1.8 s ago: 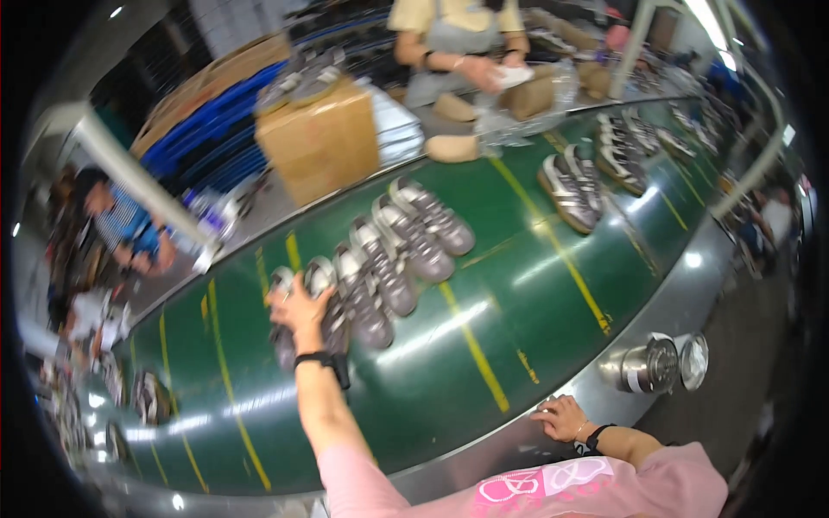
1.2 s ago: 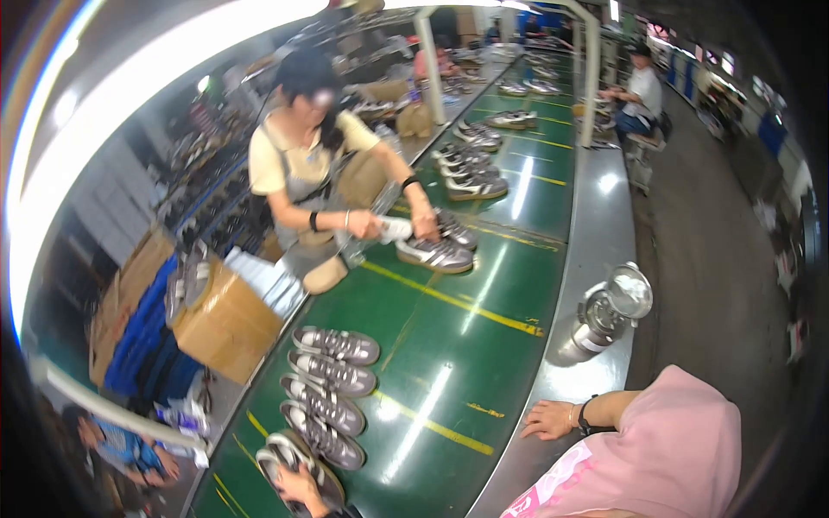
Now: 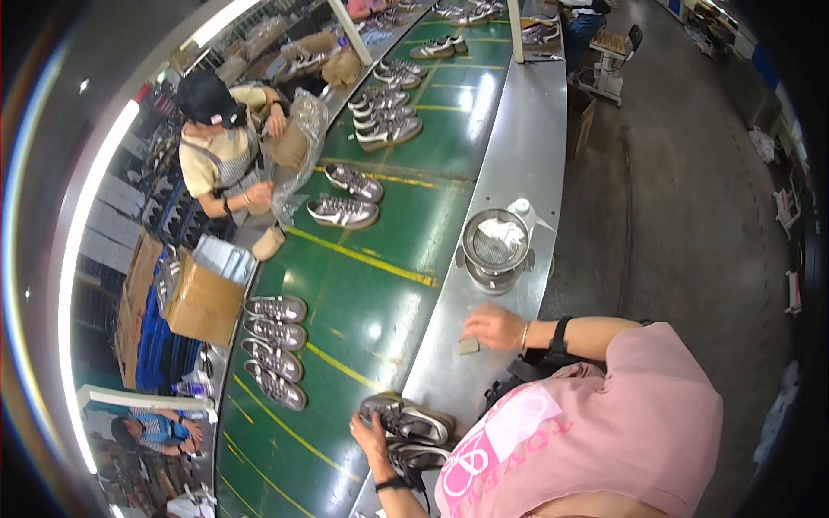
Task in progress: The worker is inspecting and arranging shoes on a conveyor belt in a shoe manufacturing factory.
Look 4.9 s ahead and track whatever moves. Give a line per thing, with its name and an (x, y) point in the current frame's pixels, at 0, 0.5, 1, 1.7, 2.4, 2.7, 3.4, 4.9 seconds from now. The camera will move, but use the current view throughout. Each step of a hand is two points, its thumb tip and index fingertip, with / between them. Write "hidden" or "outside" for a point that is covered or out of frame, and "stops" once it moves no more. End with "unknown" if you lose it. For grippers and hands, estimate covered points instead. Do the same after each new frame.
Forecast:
gray sneaker with white stripes: (408, 420) (409, 417) (354, 393) (317, 418) (319, 439) (325, 443) (347, 439) (347, 439)
gray sneaker with white stripes: (417, 457) (417, 457) (417, 457) (417, 457) (417, 457) (417, 457) (438, 425) (330, 361)
small white cloth: (501, 233) (490, 229) (457, 306) hidden hidden (442, 365) (448, 323) hidden
left hand: (376, 417)/(361, 414) (370, 396)/(358, 404) (344, 379)/(320, 392) (350, 380)/(330, 396) (346, 372)/(324, 390) (342, 377)/(324, 394) (390, 414)/(381, 424) (315, 320)/(293, 334)
right hand: (477, 337)/(465, 337) (506, 234)/(495, 224) (477, 297)/(455, 300) (446, 378)/(437, 383) (439, 366)/(433, 374) (449, 348)/(441, 359) (452, 314)/(442, 315) (425, 353)/(416, 358)

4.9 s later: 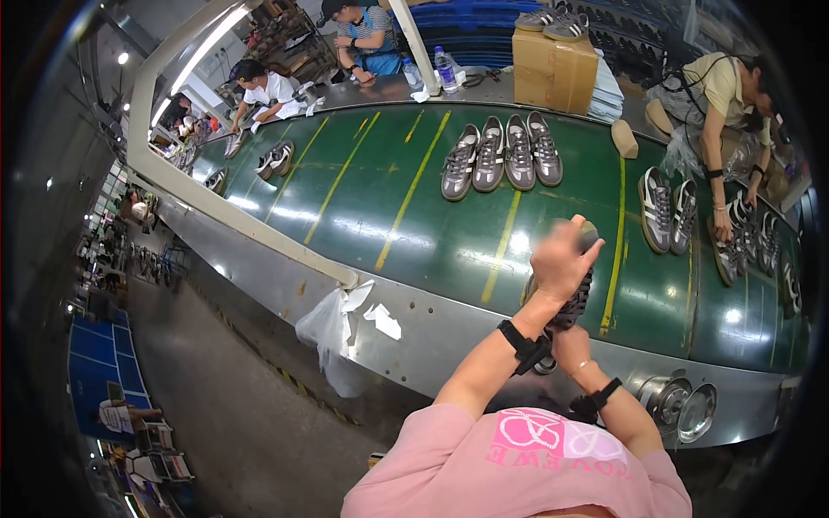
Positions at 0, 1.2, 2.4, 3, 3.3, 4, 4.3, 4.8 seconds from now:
gray sneaker with white stripes: (541, 356) (541, 356) (568, 332) (568, 349) (573, 357) (576, 358) (574, 351) (580, 347)
gray sneaker with white stripes: (573, 278) (579, 293) (503, 339) (512, 343) (514, 344) (520, 345) (520, 343) (533, 349)
left hand: (598, 242)/(581, 219) (596, 250)/(579, 228) (500, 365)/(483, 332) (509, 353)/(505, 342) (513, 372)/(508, 366) (521, 395)/(512, 371) (519, 372)/(502, 342) (535, 374)/(538, 361)
right hand: (554, 337)/(549, 328) (578, 356)/(570, 345) (564, 343)/(577, 319) (562, 349)/(570, 331) (576, 368)/(575, 358) (579, 385)/(584, 371) (580, 367)/(594, 339) (585, 368)/(576, 355)

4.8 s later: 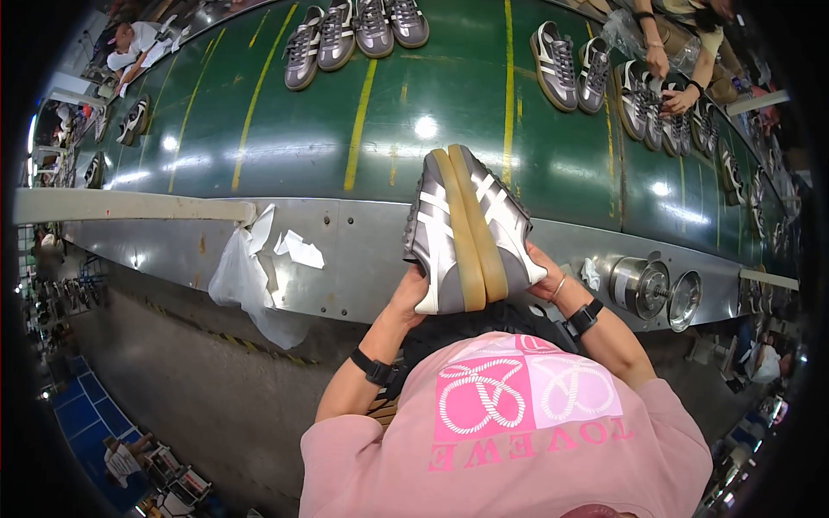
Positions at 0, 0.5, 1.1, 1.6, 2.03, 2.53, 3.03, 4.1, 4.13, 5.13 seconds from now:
gray sneaker with white stripes: (496, 223) (501, 216) (493, 239) (489, 238) (476, 223) stops
gray sneaker with white stripes: (440, 233) (445, 228) (446, 240) (442, 242) (432, 237) (441, 245) (474, 317) (490, 309) stops
small white cloth: (591, 272) (591, 272) (591, 272) (591, 272) (591, 272) (591, 265) (515, 310) (530, 287) (532, 285) (498, 324)
left hand: (448, 264)/(450, 248) (441, 261)/(442, 241) (428, 238)/(423, 220) (424, 241)/(421, 223) (409, 295)/(414, 271) (451, 305)/(446, 286) (473, 345)/(470, 318) (498, 342)/(485, 316) (499, 342)/(486, 316) (503, 336)/(505, 309)
right hand: (510, 248)/(496, 233) (520, 243)/(504, 222) (504, 228)/(505, 209) (500, 229)/(500, 208) (531, 266)/(531, 246) (581, 266)/(582, 256) (516, 302)/(496, 300) (550, 290)/(525, 292) (552, 287)/(527, 287) (522, 331)/(506, 319)

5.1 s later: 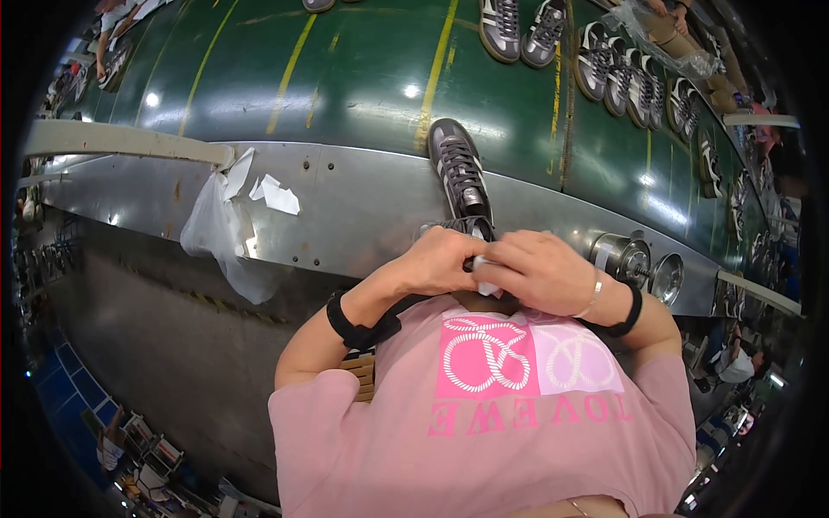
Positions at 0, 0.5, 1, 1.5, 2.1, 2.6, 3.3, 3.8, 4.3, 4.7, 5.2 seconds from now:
gray sneaker with white stripes: (460, 172) (460, 172) (460, 172) (460, 172) (455, 172) outside outside stops
gray sneaker with white stripes: (469, 259) (470, 264) (452, 256) (407, 190) (400, 158) outside outside stops
gray sneaker with white stripes: (500, 26) (500, 26) (500, 26) (500, 26) (500, 26) (500, 26) (487, 13) (529, 5) (453, 186) (458, 190) (458, 192)
gray sneaker with white stripes: (544, 32) (544, 32) (544, 32) (544, 32) (544, 32) (544, 32) (533, 21) (576, 35) (449, 199) (499, 236) (499, 236)
small white cloth: (486, 276) (502, 261) (549, 222) (581, 237) (581, 237) (581, 237) (581, 237) (581, 237) (581, 237) (578, 232) (668, 282)
left hand: (486, 291)/(488, 264) (482, 302)/(461, 276) (467, 296)/(440, 272) (441, 245)/(432, 229) (432, 200)/(446, 152) outside (543, 30)/(523, 9) (540, 54)/(531, 34) (423, 234)/(433, 236) (463, 150)/(459, 127) (475, 141)/(458, 117)
right hand: (507, 286)/(492, 272) (524, 259)/(500, 259) (557, 229)/(548, 215) (536, 232)/(537, 211) (494, 195)/(493, 199) (497, 198)/(502, 208) (502, 208)/(511, 217) (505, 202)/(512, 209) (552, 219)/(552, 218) (579, 236)/(584, 228) (663, 284)/(674, 281)

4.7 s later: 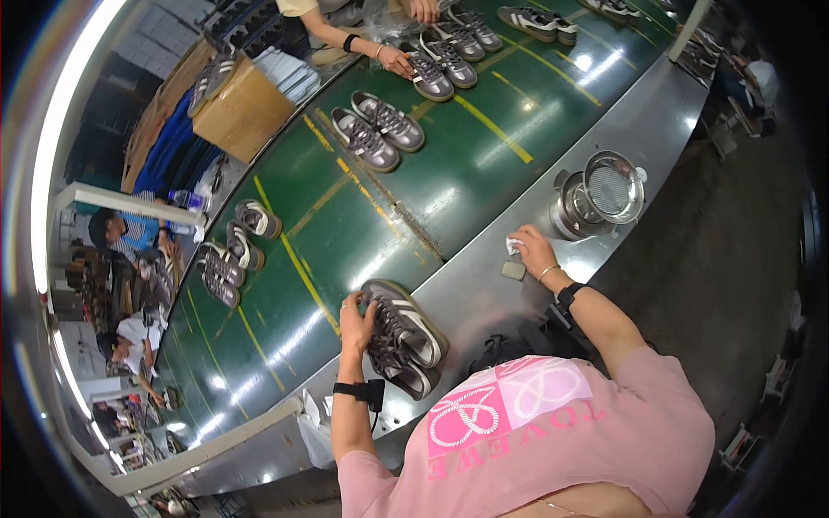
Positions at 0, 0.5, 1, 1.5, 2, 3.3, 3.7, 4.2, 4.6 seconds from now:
gray sneaker with white stripes: (405, 324) (410, 322) (398, 288) (412, 281) (412, 268) (431, 266) (422, 277) (449, 317) (449, 317)
gray sneaker with white stripes: (394, 363) (394, 363) (394, 363) (394, 363) (394, 363) (394, 363) (394, 363) (444, 339) (435, 343)
small white cloth: (514, 245) (600, 191) (603, 183) (610, 187) (602, 182) hidden (496, 276) (510, 223) (504, 236)
left hand: (377, 303)/(362, 291) (380, 287)/(360, 283) (364, 270)/(340, 264) (376, 262)/(348, 259) (378, 243)/(348, 245) (437, 221)/(401, 216) (419, 228)/(382, 227) (404, 278)/(383, 284) (396, 302)/(385, 302)
right hand: (518, 246)/(514, 236) (599, 199)/(602, 183) (603, 186)/(601, 179) (610, 189)/(608, 185) (605, 190)/(600, 177) (489, 274)/(482, 271) (503, 263)/(492, 266) (517, 215)/(507, 210) (513, 230)/(503, 226)

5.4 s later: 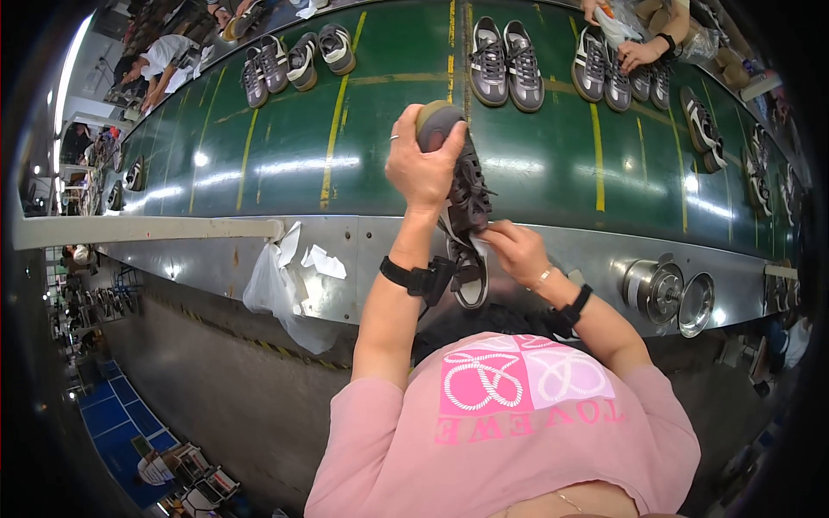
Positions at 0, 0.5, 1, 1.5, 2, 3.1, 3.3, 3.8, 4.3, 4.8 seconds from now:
gray sneaker with white stripes: (468, 272) (468, 272) (468, 272) (468, 272) (468, 272) (497, 260) (497, 263) (502, 266) (507, 261) (509, 260)
gray sneaker with white stripes: (457, 175) (474, 174) (482, 172) (488, 171) (409, 214) (435, 251) (434, 249) (437, 246) (442, 248) (445, 252)
small white cloth: (478, 242) hidden hidden hidden (657, 265) (721, 327) stops
left hand: (462, 125)/(422, 109) (486, 132)/(447, 110) (492, 131)/(454, 111) (503, 132)/(466, 107) (375, 151)/(367, 146) (438, 236)/(429, 227) (433, 279)/(419, 270) (467, 303)/(449, 278) (472, 303)/(457, 285) (457, 290)/(450, 284)
right hand: (495, 243)/(484, 237) (483, 246)/(475, 238) (478, 242)/(473, 236) (488, 246)/(479, 239) (659, 274)/(660, 260) (499, 276)/(488, 257) (503, 275)/(500, 265) (516, 294)/(513, 283) (519, 296)/(519, 295) (514, 297)/(513, 293)

